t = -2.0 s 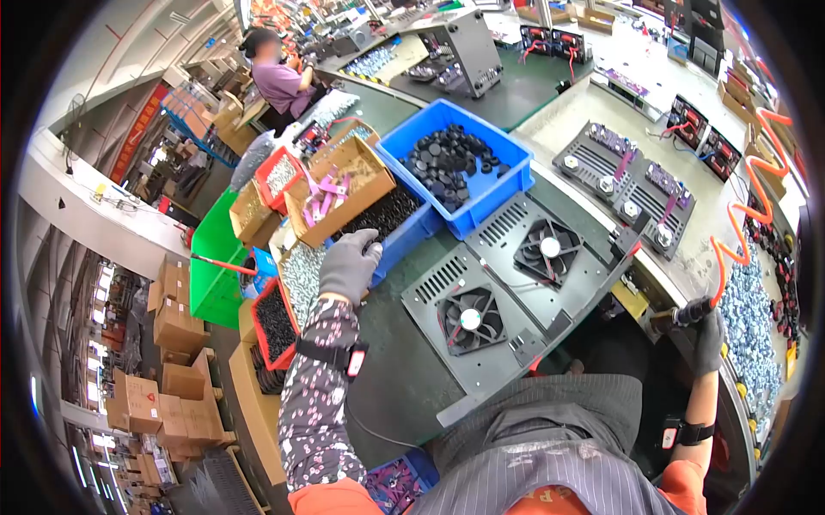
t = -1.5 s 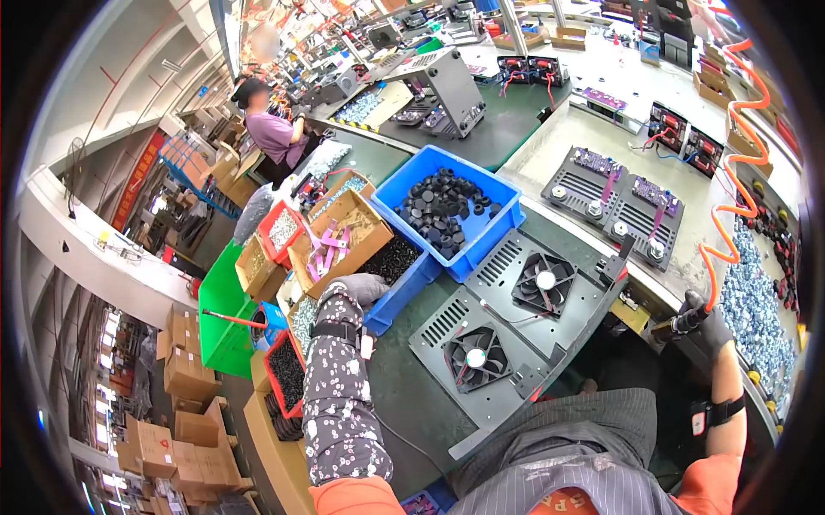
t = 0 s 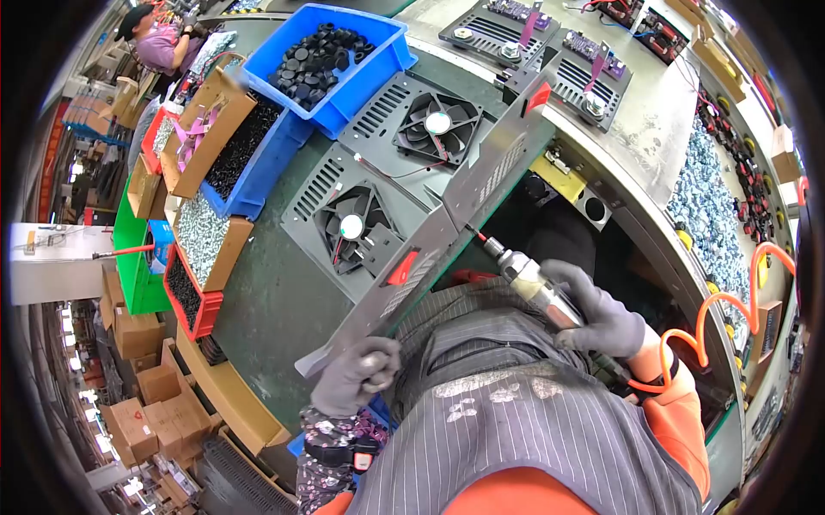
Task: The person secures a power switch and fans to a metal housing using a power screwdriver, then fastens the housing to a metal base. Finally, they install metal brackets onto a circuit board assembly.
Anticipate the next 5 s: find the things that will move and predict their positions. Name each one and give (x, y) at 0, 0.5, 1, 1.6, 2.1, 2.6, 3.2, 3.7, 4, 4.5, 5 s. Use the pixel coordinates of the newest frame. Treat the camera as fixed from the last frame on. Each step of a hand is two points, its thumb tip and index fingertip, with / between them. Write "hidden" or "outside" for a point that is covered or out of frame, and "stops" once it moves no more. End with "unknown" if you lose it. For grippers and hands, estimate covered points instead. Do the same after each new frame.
pneumatic screwdriver: (541, 294) (574, 347) (584, 344) (624, 234) (615, 217) (622, 223) (633, 222) (624, 209) (647, 218) (540, 273) (534, 299)
black cooling fan: (437, 126) (437, 126) (437, 126) (437, 126) (432, 119) (465, 144) (479, 162) (480, 167) (475, 173) hidden hidden
left hand: (379, 356)/(396, 351) (462, 265)/(485, 271) (497, 269)/(504, 271) (345, 351)/(334, 338) (417, 174)/(403, 138) (456, 158)/(446, 164) (481, 136)/(488, 156) (475, 142)/(486, 146) (366, 134)/(392, 126) (300, 117)/(343, 114) (321, 141)/(356, 143)
right hand: (559, 340)/(543, 289) (587, 402)/(566, 349) (594, 398)/(570, 338) (630, 296)/(614, 221) (631, 285)/(607, 222) (637, 286)/(614, 228) (642, 279)/(613, 220) (639, 279)/(620, 215) (655, 287)/(632, 216) (566, 387)/(526, 273) (552, 409)/(519, 303)

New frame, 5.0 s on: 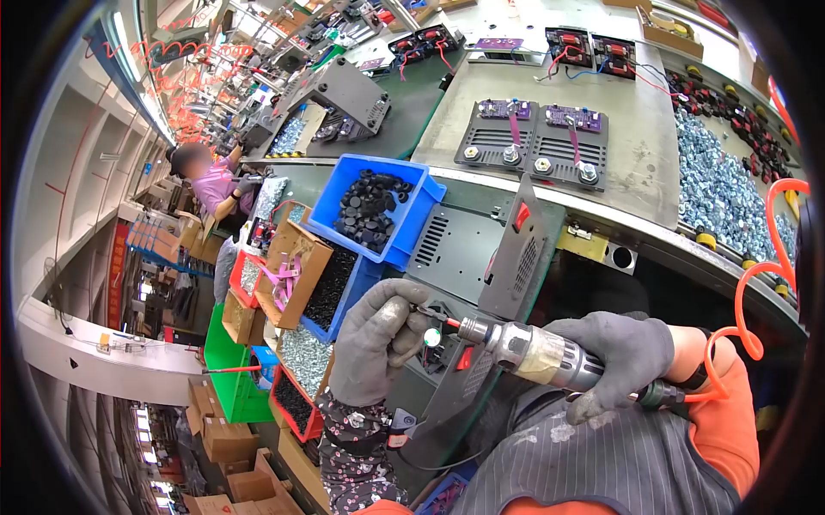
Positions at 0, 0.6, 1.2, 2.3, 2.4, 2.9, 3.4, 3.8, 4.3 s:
pneumatic screwdriver: (544, 355) (559, 366) (621, 333) (611, 338) (608, 342) (611, 364) (614, 372) (610, 347) (593, 330)
left hand: (398, 300)/(417, 294) (438, 309)/(456, 306) (498, 309)/(483, 294) (524, 453)/(524, 439) (533, 401)/(542, 391) (522, 351)/(534, 335) (521, 341)/(538, 337) (573, 385)/(569, 363) (519, 278)/(487, 285)
right hand: (570, 422)/(539, 361) (590, 423)/(553, 363) (636, 377)/(611, 327) (627, 379)/(605, 337) (620, 382)/(600, 339) (626, 407)/(603, 361) (633, 411)/(608, 372) (626, 385)/(605, 345) (607, 363)/(590, 330)

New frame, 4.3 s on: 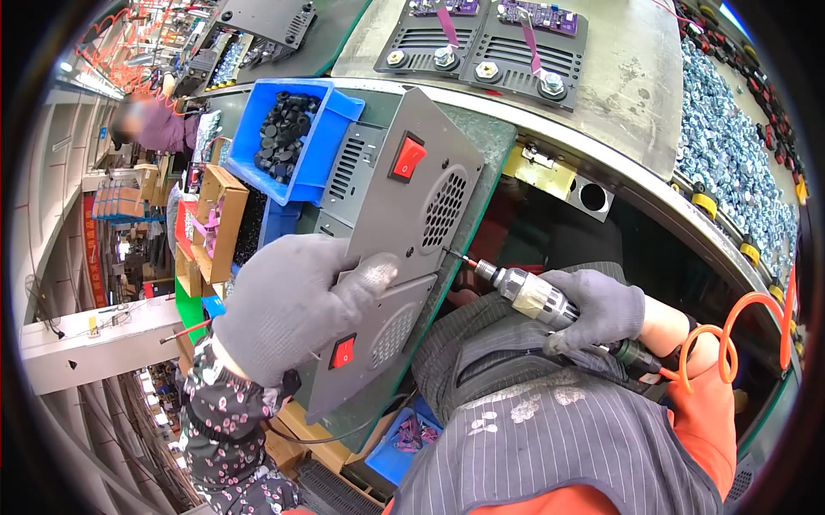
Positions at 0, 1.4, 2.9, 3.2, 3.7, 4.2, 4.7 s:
pneumatic screwdriver: (539, 299) (558, 361) (570, 236) (565, 226) (569, 297) (540, 375) (536, 393)
left hand: (392, 265)/(368, 257) (443, 315)/(463, 300) (382, 260)/(361, 250) (388, 261)/(369, 249) (449, 339)/(466, 321) (426, 332)/(449, 320) (425, 346)/(452, 344)
right hand: (550, 348)/(536, 296) (568, 423)/(552, 353) (583, 284)/(563, 229) (583, 278)/(565, 224) (578, 350)/(562, 286) (547, 434)/(532, 368) (545, 446)/(532, 390)

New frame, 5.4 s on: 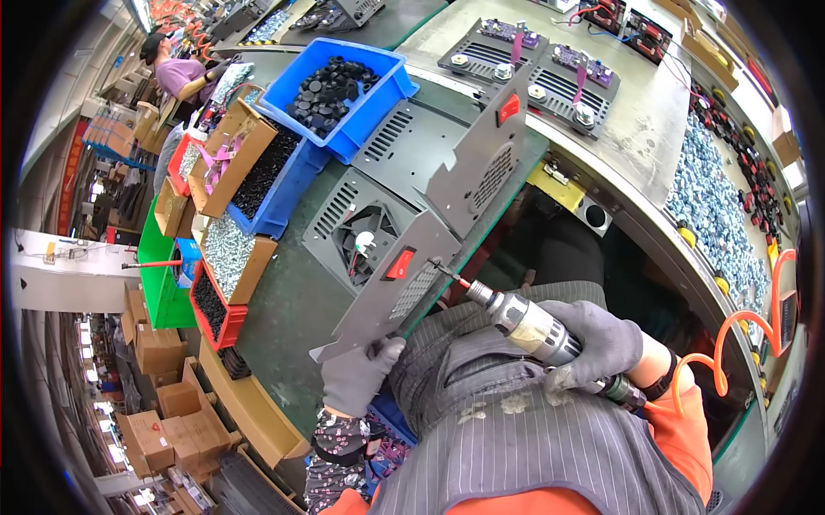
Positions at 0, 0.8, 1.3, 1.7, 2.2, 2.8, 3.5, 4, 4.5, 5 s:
pneumatic screwdriver: (536, 330) (535, 299) (544, 301) (563, 308) (545, 294) (508, 357) (484, 386) (527, 364) (504, 366) (491, 365)
gray metal housing with red switch: (384, 268) (397, 247) (397, 247) (395, 247) (384, 250) (382, 256) (382, 256) (389, 246) stops
black cooling fan: (365, 242) (368, 230) (404, 280) (408, 263) (399, 271) (389, 283) stops
left hand: (410, 347)/(389, 350) (352, 259)/(345, 244) (395, 267)/(404, 275) (393, 239)/(411, 256) (398, 242)/(415, 257) (349, 312)/(363, 296) (383, 345)/(400, 343) (412, 321)/(389, 298) (415, 311)/(398, 288) (414, 313)/(402, 288)
right hand: (545, 389)/(523, 327) (548, 362)/(526, 299) (548, 368)/(537, 303) (561, 366)/(552, 304) (550, 357)/(541, 292) (527, 410)/(501, 352) (498, 432)/(464, 387) (533, 424)/(513, 365) (516, 422)/(495, 363) (502, 424)/(488, 370)

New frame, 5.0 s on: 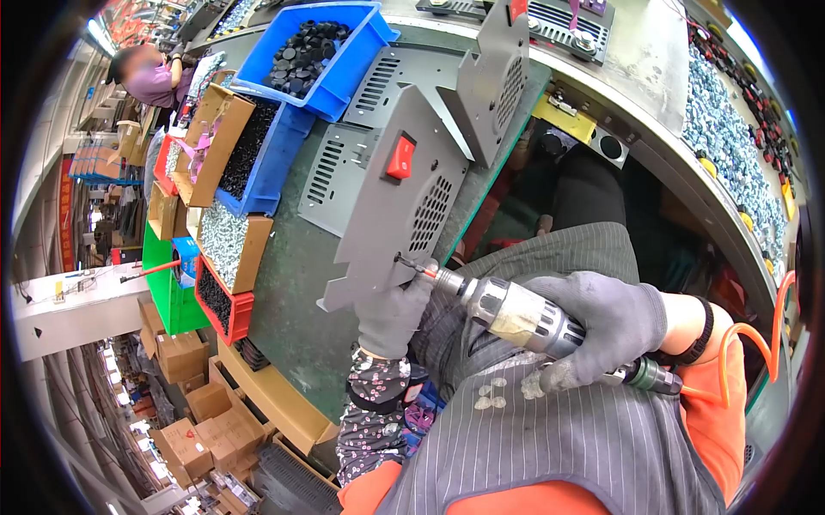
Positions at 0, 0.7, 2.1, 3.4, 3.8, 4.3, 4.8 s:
pneumatic screwdriver: (526, 319) (445, 328) (498, 336) (482, 288) (451, 322) (411, 345) (494, 335)
left hand: (429, 270)/(412, 243) (339, 292)/(345, 260) (350, 286)/(369, 271) (345, 273)/(356, 253) (341, 280)/(350, 257) (355, 301)/(378, 294) (397, 307)/(417, 293)
right hand: (547, 389)/(523, 325) (527, 378)/(482, 311) (558, 386)/(512, 317) (534, 339)/(516, 290) (535, 365)/(503, 306) (509, 387)/(470, 323) (539, 391)/(492, 328)

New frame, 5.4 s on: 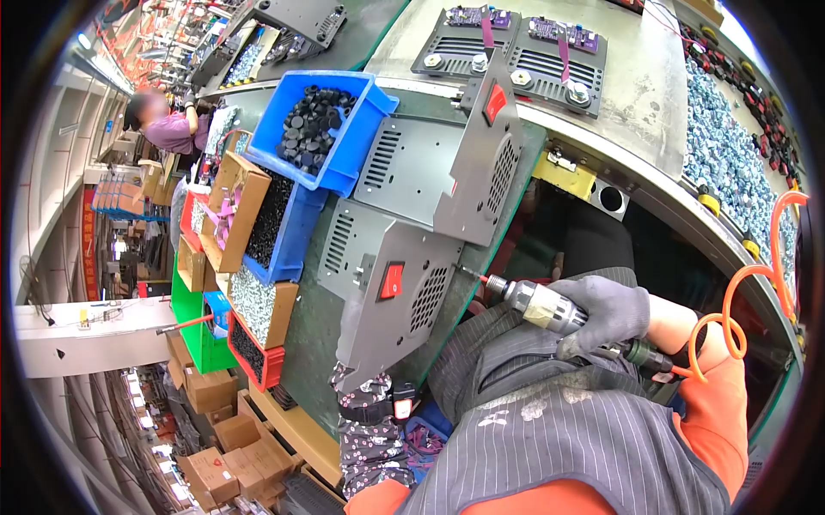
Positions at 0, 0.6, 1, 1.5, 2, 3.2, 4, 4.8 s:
pneumatic screwdriver: (548, 308) (536, 290) (585, 290) (692, 215) (638, 187) stops
gray metal housing with red switch: (458, 165) (458, 165) (458, 165) (458, 165) (458, 165) (400, 230) (426, 205) (426, 205)
gray metal housing with red switch: (393, 283) (386, 285) (386, 285) (386, 285) (382, 281) (329, 368) (326, 370) (325, 398)
vented panel with purple circuit board: (557, 64) (557, 64) (557, 64) (557, 64) (557, 64) (557, 64) (574, 77) (291, 213)
left hand: (395, 288)/(406, 271) (325, 241)/(336, 235) (295, 230)/(274, 217) (352, 310)/(335, 273) (426, 331)/(389, 310) (348, 378)/(318, 363) (338, 391)/(305, 369) (337, 414)/(317, 399)
right hand: (563, 356)/(543, 308) (564, 353)/(551, 310) (598, 340)/(585, 299) (647, 226)/(646, 237) (572, 220)/(562, 213) (430, 276)/(385, 165) (621, 95)/(618, 101) (397, 214)/(336, 142)

